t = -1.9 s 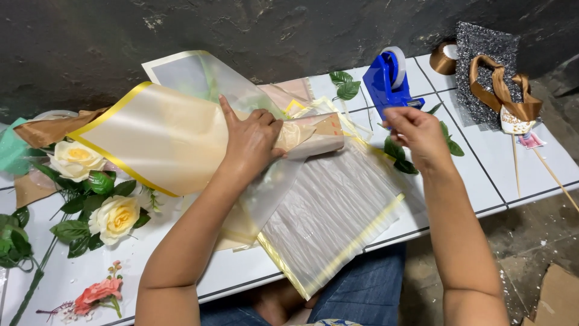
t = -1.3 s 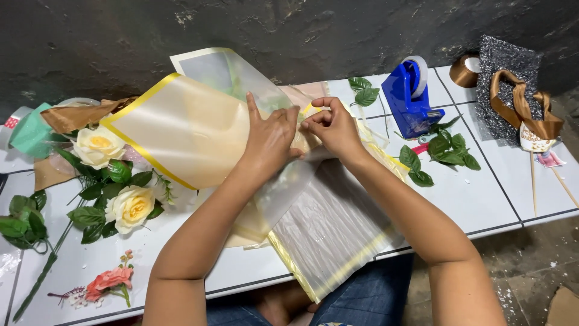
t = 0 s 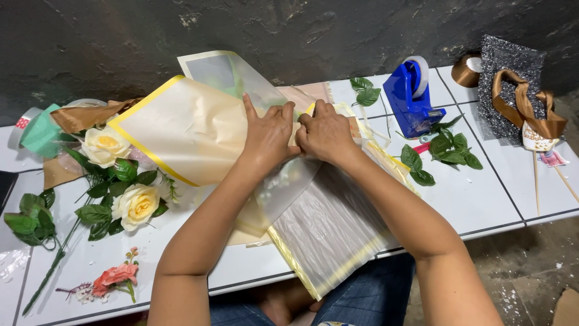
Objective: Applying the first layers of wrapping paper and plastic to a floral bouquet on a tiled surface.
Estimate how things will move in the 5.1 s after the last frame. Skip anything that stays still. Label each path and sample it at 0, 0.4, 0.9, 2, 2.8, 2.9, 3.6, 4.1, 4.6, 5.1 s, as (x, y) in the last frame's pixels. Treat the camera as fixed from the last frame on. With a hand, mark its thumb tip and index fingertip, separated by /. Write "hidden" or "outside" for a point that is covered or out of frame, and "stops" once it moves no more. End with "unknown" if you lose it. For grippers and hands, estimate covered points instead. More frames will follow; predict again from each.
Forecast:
bouquet wrapped in cream yellow-edged paper: (226, 134) (221, 132) (216, 131) (222, 133) (213, 137) (214, 135) (218, 135) (219, 132) (215, 131) (213, 132)
strip of clear tape: hidden hidden hidden (422, 94) (414, 95) (416, 95) (417, 111) (412, 124) (278, 155) (257, 161)
left hand: (296, 152)/(290, 108) (299, 155)/(302, 127) (290, 137)/(287, 125) (266, 148)/(268, 132) (283, 144)/(281, 125) (283, 134)/(283, 114) (235, 138)/(219, 112) (252, 174)/(251, 157) (244, 163)/(241, 157) (243, 163)/(243, 160)
right hand: (303, 127)/(306, 127) (399, 85)/(394, 82) (433, 92)/(430, 92) (429, 99)/(426, 108) (420, 100)/(425, 109) (421, 101)/(425, 111) (423, 115)/(422, 121) (417, 121)/(413, 124) (282, 161)/(280, 143) (260, 163)/(258, 159)

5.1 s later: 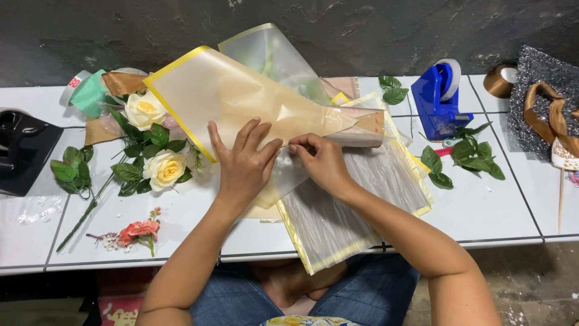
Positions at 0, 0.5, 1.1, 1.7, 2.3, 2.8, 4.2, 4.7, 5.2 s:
strip of clear tape: hidden hidden hidden (462, 105) (468, 118) (464, 127) (293, 89) (283, 88) (276, 89)
left hand: (278, 146)/(279, 143) (276, 146)/(277, 143) (286, 153)/(285, 145) (286, 117)/(286, 109) (282, 90)/(284, 81) (269, 83)/(266, 72) (273, 96)/(273, 96) (273, 111)/(274, 98) (275, 114)/(265, 94)
right hand: (294, 148)/(292, 145) (301, 154)/(292, 145) (418, 125)/(414, 120) (468, 111)/(465, 117) (478, 121)/(474, 126) (466, 128)/(464, 138) (297, 80)/(296, 82) (287, 86)/(287, 86) (291, 93)/(281, 87)

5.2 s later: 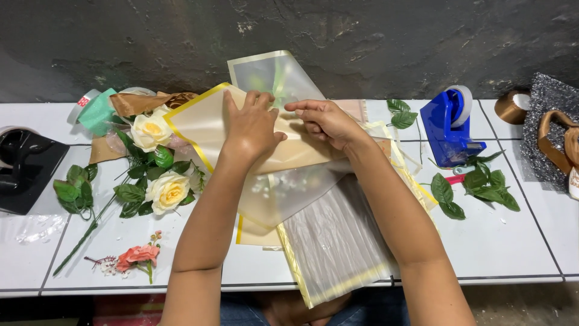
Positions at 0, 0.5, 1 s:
left hand: (282, 133)/(273, 114) (283, 135)/(274, 114) (282, 138)/(285, 120)

